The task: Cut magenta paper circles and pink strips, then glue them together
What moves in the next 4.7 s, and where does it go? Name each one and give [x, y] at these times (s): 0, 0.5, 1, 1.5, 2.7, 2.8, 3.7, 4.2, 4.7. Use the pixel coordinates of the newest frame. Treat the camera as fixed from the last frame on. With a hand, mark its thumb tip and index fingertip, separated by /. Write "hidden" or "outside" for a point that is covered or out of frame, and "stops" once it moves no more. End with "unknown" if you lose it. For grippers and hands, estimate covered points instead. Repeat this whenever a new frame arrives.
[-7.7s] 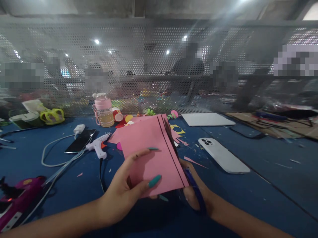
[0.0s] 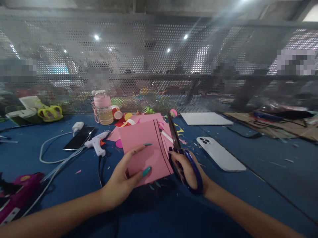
pink paper sheet with black lines: [145, 151] [147, 152] [138, 146] [142, 156] [150, 158] [152, 157] [150, 136] [136, 133] [134, 124]
blue-handled scissors: [180, 152] [179, 154] [193, 137] [186, 143] [195, 148] [195, 148] [195, 148] [188, 144] [193, 143]
left hand: [147, 169]/[145, 146] [146, 162]/[144, 140] [139, 149]/[133, 135] [143, 161]/[139, 145] [148, 166]/[148, 146] [146, 163]/[143, 140] [141, 153]/[137, 135] [131, 144]/[133, 134] [124, 133]/[128, 122]
right hand: [168, 150]/[177, 162] [168, 154]/[172, 163] [182, 135]/[185, 146] [186, 144]/[193, 144] [165, 145]/[160, 146] [164, 148]/[161, 145] [168, 149]/[168, 145] [185, 145]/[194, 137] [191, 146]/[197, 142]

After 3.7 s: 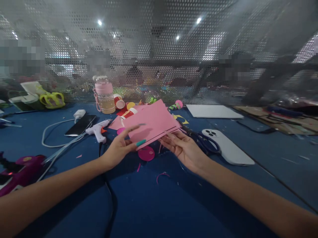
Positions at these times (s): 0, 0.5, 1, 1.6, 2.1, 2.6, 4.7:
pink paper sheet with black lines: [151, 123] [137, 120] [135, 108] [130, 103] [127, 103] [129, 105] [138, 118]
blue-handled scissors: [199, 138] [191, 134] [197, 134] [189, 130] hidden hidden [191, 160]
left hand: [141, 141]/[138, 123] [132, 131]/[134, 122] [124, 118]/[128, 107] [118, 114]/[119, 100] [116, 112]/[118, 96] [116, 115]/[120, 99] [122, 125]/[129, 111]
right hand: [170, 137]/[170, 134] [188, 135]/[198, 127] [194, 137]/[201, 133] [193, 130]/[187, 139] unknown

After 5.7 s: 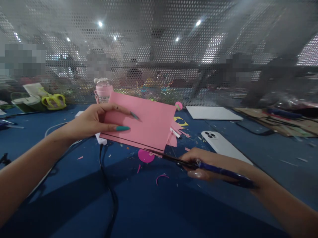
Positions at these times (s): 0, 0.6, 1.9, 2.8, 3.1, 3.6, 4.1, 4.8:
right hand: [180, 175]/[196, 175] [182, 175]/[192, 177] [180, 183]/[195, 176] [177, 183]/[197, 174] [177, 179]/[194, 172] [178, 172]/[185, 172] [180, 172]/[188, 173] [180, 177]/[188, 173]

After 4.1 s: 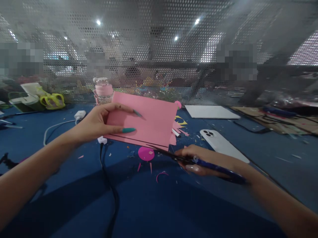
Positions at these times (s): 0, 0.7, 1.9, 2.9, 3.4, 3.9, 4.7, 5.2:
right hand: [179, 169]/[187, 170] [180, 174]/[187, 170] [179, 175]/[191, 172] [177, 168]/[182, 171] [177, 169]/[186, 172] [176, 173]/[188, 173] [180, 176]/[195, 172] [180, 181]/[196, 172]

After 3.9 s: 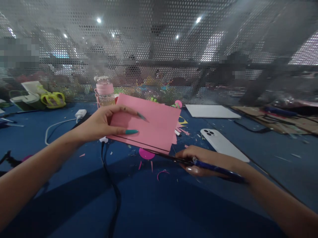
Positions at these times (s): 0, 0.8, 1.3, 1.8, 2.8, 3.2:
pink paper sheet with black lines: [145, 124] [146, 124] [146, 125] [145, 122] [130, 98] [144, 126]
blue-handled scissors: [189, 162] [189, 163] [189, 164] [189, 163] [192, 133] [188, 134]
left hand: [132, 131]/[137, 116] [132, 131]/[139, 116] [132, 132]/[138, 116] [134, 129]/[138, 113] [119, 121]/[130, 110] [140, 134]/[139, 118]
right hand: [177, 171]/[188, 172] [181, 175]/[195, 170] [180, 179]/[196, 170] [178, 178]/[196, 167] [188, 134]/[196, 139] [186, 134]/[196, 131]

